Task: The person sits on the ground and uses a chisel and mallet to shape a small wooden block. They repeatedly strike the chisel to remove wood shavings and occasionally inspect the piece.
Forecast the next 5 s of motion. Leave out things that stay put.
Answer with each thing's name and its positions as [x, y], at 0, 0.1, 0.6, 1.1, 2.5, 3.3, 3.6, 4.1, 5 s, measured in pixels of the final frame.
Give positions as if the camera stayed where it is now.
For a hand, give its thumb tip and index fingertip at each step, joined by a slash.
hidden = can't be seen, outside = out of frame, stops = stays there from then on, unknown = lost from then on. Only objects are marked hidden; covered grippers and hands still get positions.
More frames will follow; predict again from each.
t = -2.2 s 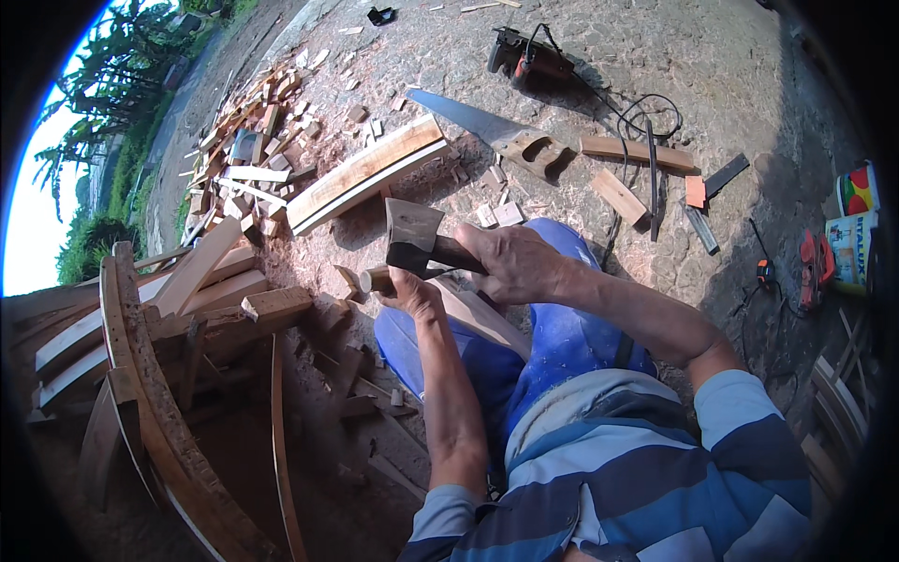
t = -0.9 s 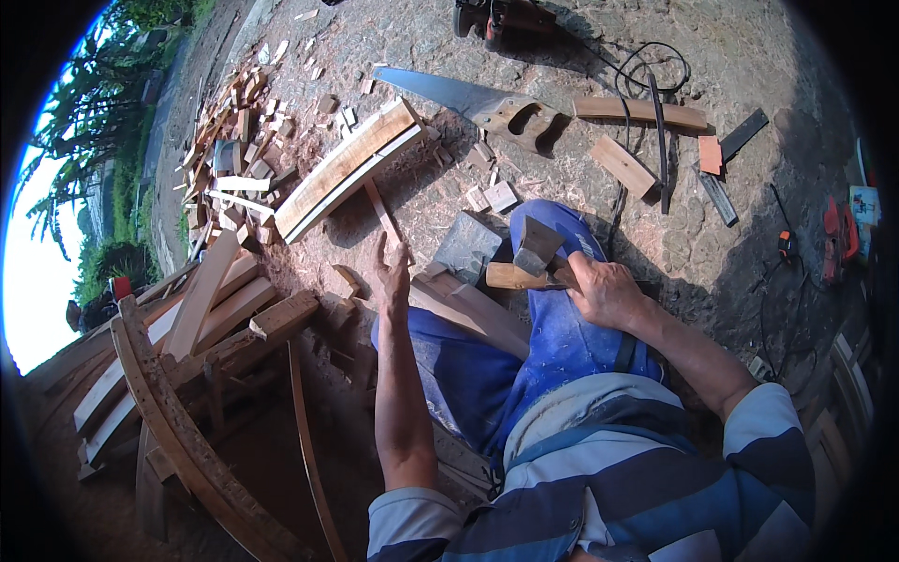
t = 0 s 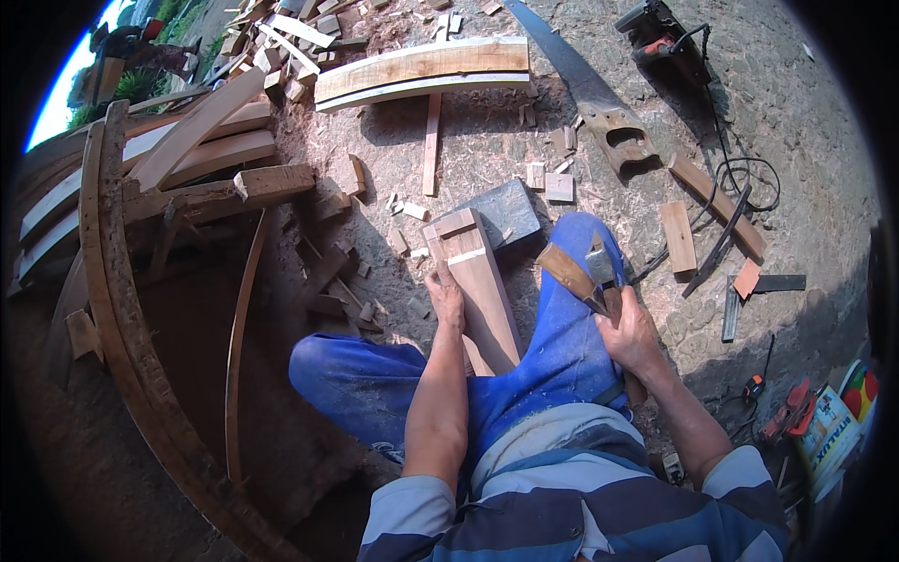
hatchet with wooden handle: [607, 281] [607, 278] [602, 282] [606, 274] [561, 239] [525, 209] [538, 250] [524, 273] [498, 294]
wooden-handled chisel: [570, 275] [570, 273] [566, 273] [575, 266] [533, 254] [528, 220] [508, 261] [499, 287] [474, 313]
notched curved wooden plank: [478, 291] [476, 290] [465, 274] [411, 207] [366, 40] stops
pale curved wooden plank: hidden hidden hidden hidden outside [549, 539] [533, 539] [486, 518] [336, 416]
left hand: [439, 262]/[445, 273] [439, 263]/[449, 280] [428, 261]/[447, 281] [339, 194]/[372, 199] [482, 480]/[482, 478] [553, 523]/[552, 535] [525, 516]/[523, 528] [449, 461]/[442, 468] [318, 395]/[315, 381]
right hand: [599, 316]/[616, 299] [599, 315]/[615, 298] [590, 313]/[608, 295] [595, 310]/[613, 292] [582, 271]/[572, 226] [568, 233]/[550, 204] [559, 257]/[543, 234] [547, 285]/[535, 259] [527, 315]/[524, 293]

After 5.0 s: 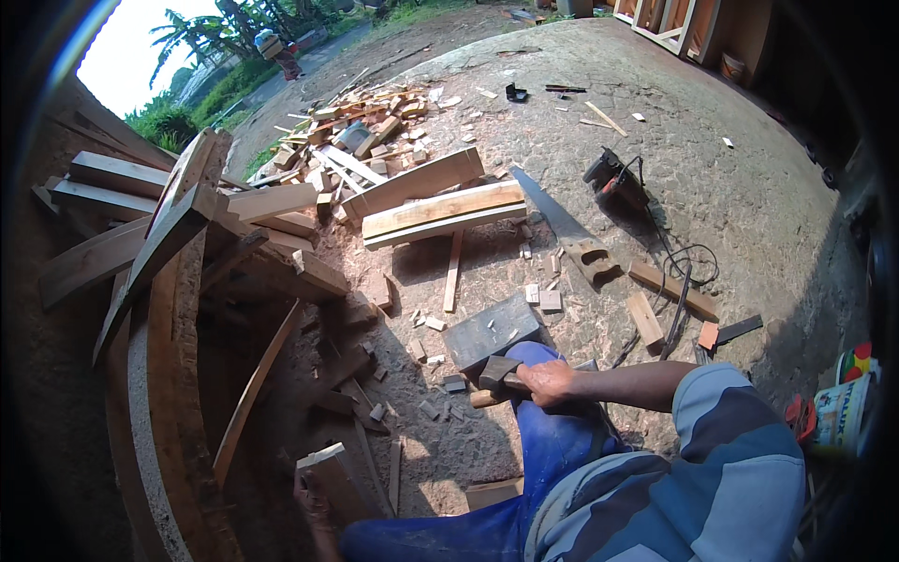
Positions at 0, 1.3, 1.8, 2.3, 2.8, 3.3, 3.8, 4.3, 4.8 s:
hatchet with wooden handle: [510, 379] [540, 353] [544, 353] [547, 345] [525, 318] [508, 315] [532, 338] [568, 350] [566, 347]
wooden-handled chisel: [489, 398] [517, 362] [520, 357] [522, 351] [487, 322] [470, 321] [436, 271] [462, 266] [476, 279]
pale curved wooden plank: [341, 486] [470, 382] [475, 389] [481, 385] [479, 363] [476, 357] [478, 374] stops
left hand: [320, 470]/[314, 463] [505, 397]/[448, 385] [482, 395]/[449, 383] [494, 381]/[453, 366] [499, 381]/[461, 368] [470, 344]/[448, 343] [447, 271]/[439, 254] [486, 275]/[471, 252] [505, 283]/[486, 273]
right hand: [536, 393]/[531, 378] [547, 378]/[556, 362] [548, 374]/[554, 357] [547, 367]/[557, 353] [515, 345]/[532, 328] [497, 344]/[516, 330] [512, 368]/[528, 350] [540, 387]/[555, 373] [539, 384]/[554, 370]

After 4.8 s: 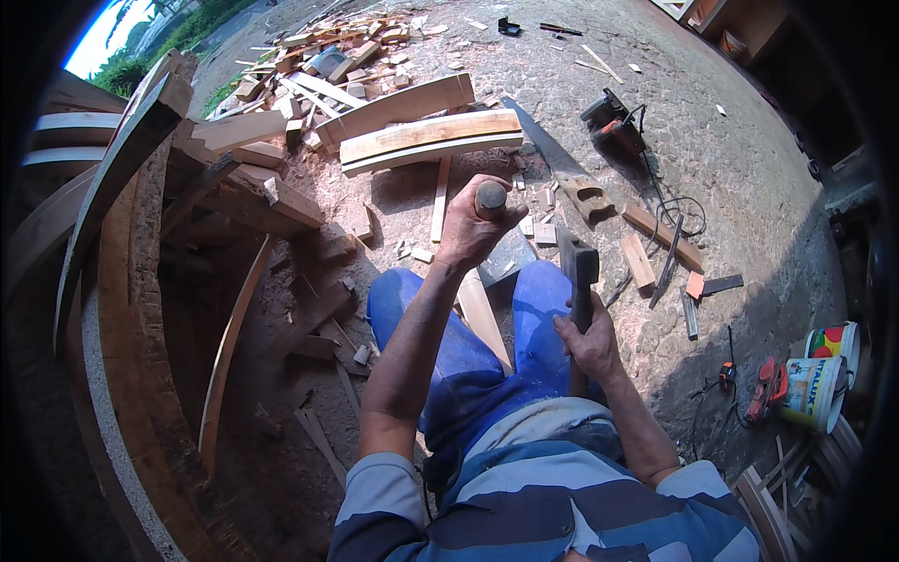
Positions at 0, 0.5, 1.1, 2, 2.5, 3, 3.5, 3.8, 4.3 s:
hatchet with wooden handle: [582, 281] [581, 280] [553, 268] [633, 128] [532, 146] [475, 200] [496, 231] [556, 248] [567, 257]
wooden-handled chisel: [489, 204] [481, 209] [458, 198] [475, 214] [469, 220] [472, 213] [476, 206] [478, 200] [487, 201]
left hand: [521, 209]/[500, 197] [509, 206]/[490, 209] [488, 202]/[475, 203] [499, 218]/[488, 218] [493, 226]/[483, 223] [490, 235]/[485, 215] [499, 243]/[493, 232] [509, 206]/[491, 210] [512, 204]/[495, 208]
right hand: [556, 320]/[568, 305] [555, 317]/[566, 302] [546, 311]/[554, 275] [565, 191]/[594, 138] [549, 218]/[548, 162] [533, 244]/[527, 207] [535, 271]/[529, 240] [551, 294]/[557, 259] [555, 304]/[565, 269]

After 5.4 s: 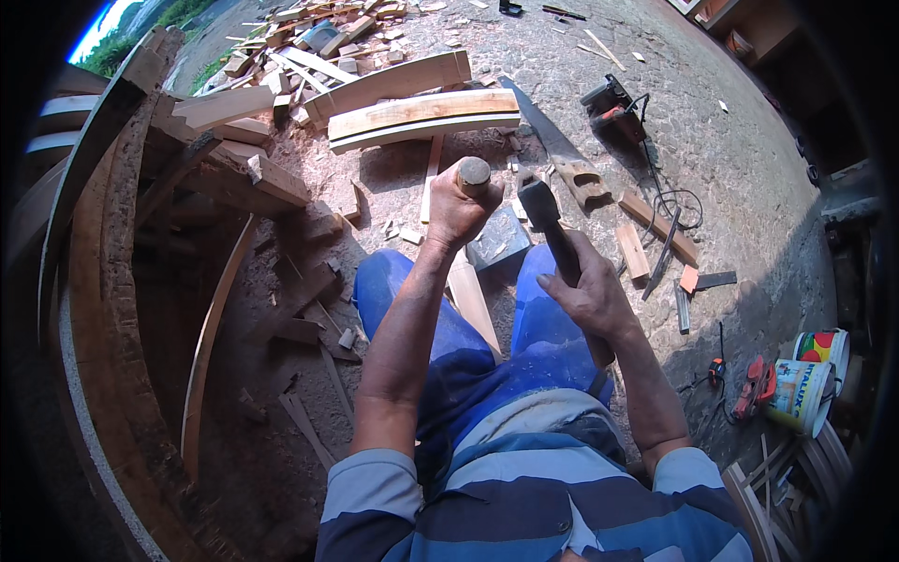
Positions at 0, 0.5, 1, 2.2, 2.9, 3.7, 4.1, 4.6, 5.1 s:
hatchet with wooden handle: [552, 232] [501, 199] [546, 201] [560, 194] [509, 189] [458, 184] [459, 193] [501, 195] [514, 195]
wooden-handled chisel: [472, 178] [472, 180] [472, 181] [475, 188] hidden hidden hidden hidden [458, 223]
left hand: [499, 183]/[484, 186] [502, 202]/[495, 175] [504, 189]/[495, 180] [499, 197]/[492, 191] [484, 202]/[484, 189] [481, 213]/[472, 200] [481, 213]/[473, 203] [485, 199]/[481, 188] [486, 223]/[483, 212]
right hand: [543, 279]/[554, 240] [546, 240]/[535, 195] [555, 254]/[561, 203] [567, 246]/[572, 201] [543, 243]/[544, 192] [522, 229]/[517, 190] [522, 232]/[514, 202] [528, 250]/[528, 206] [537, 251]/[538, 212]

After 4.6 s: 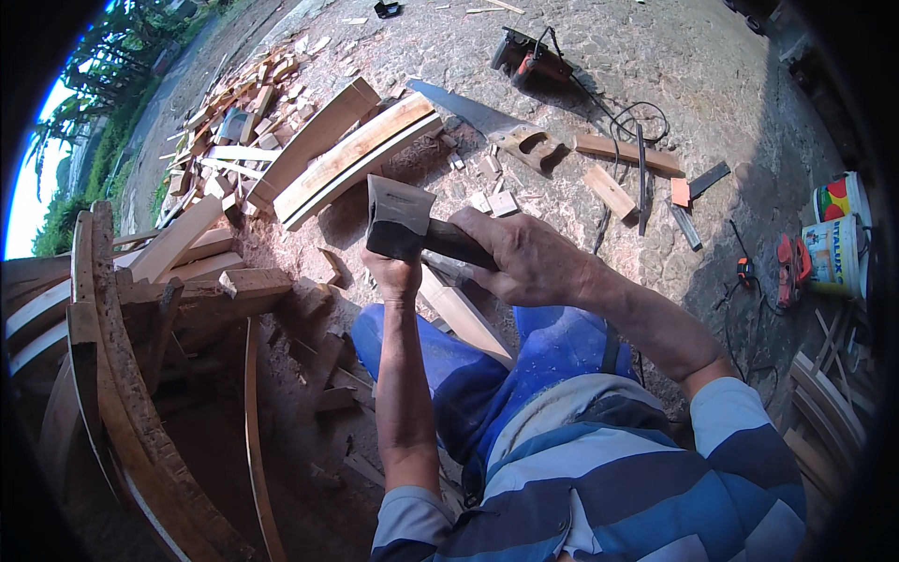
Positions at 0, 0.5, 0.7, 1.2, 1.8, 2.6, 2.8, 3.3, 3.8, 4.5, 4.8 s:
hatchet with wooden handle: [424, 230] [435, 226] [405, 236] [418, 209] [434, 223] [402, 245] [416, 241] [419, 235] [409, 265] [504, 190] [568, 222]
wooden-handled chisel: hidden [412, 260] [408, 259] [397, 254] hidden hidden hidden [414, 272] [430, 250] [460, 212] [531, 225]
left hand: [423, 229]/[415, 220] [439, 247]/[432, 239] [444, 253]/[432, 243] [436, 241]/[430, 246] [434, 228]/[431, 215] [433, 242]/[415, 235] [432, 250]/[412, 232] [443, 255]/[426, 238] [443, 265]/[426, 251] [425, 202]/[464, 190] [458, 271]/[455, 257]
right hand: [475, 269]/[455, 227] [482, 269]/[466, 229] [472, 262]/[455, 231] [467, 254]/[453, 207] [477, 263]/[468, 224] [464, 257]/[447, 232] [475, 261]/[458, 235] [472, 266]/[463, 238] [482, 276]/[464, 249] [514, 245]/[510, 206] [557, 266]/[572, 243]

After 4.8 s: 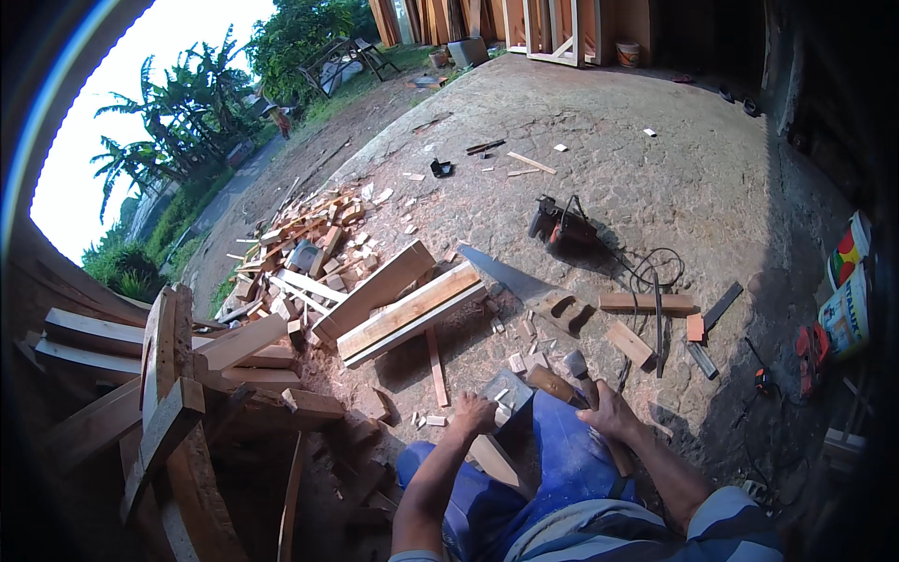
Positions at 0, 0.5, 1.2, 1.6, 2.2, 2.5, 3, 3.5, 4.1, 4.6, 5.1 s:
hatchet with wooden handle: [584, 379] [581, 426] [577, 439] [585, 430] [590, 426] [588, 428] [592, 417] [505, 390] [512, 413] [510, 422] [502, 425]
wooden-handled chisel: [553, 385] [556, 438] [550, 451] [562, 444] [568, 441] [566, 442] [570, 438] [469, 417] [402, 421] [420, 420] [428, 416]
pale curved wooden plank: [490, 455] [490, 455] [486, 449] [502, 451] [496, 456] [477, 473] [496, 460] [486, 457] stops
left hand: [493, 422]/[490, 411] [515, 411]/[511, 410] [507, 451]/[456, 450] [490, 449]/[469, 450] [516, 461]/[459, 463] [485, 471]/[443, 473] [510, 459]/[477, 463] [478, 433]/[457, 420] [426, 409]/[408, 404] [441, 405]/[439, 416] [447, 401]/[442, 414]
right hand: [573, 418]/[589, 396] [589, 454]/[597, 431] [596, 460]/[595, 440] [603, 450]/[601, 430] [607, 446]/[605, 426] [605, 447]/[603, 426] [604, 439]/[606, 420] [507, 421]/[508, 398] [513, 455]/[517, 433] [514, 463]/[515, 442] [510, 466]/[508, 437]

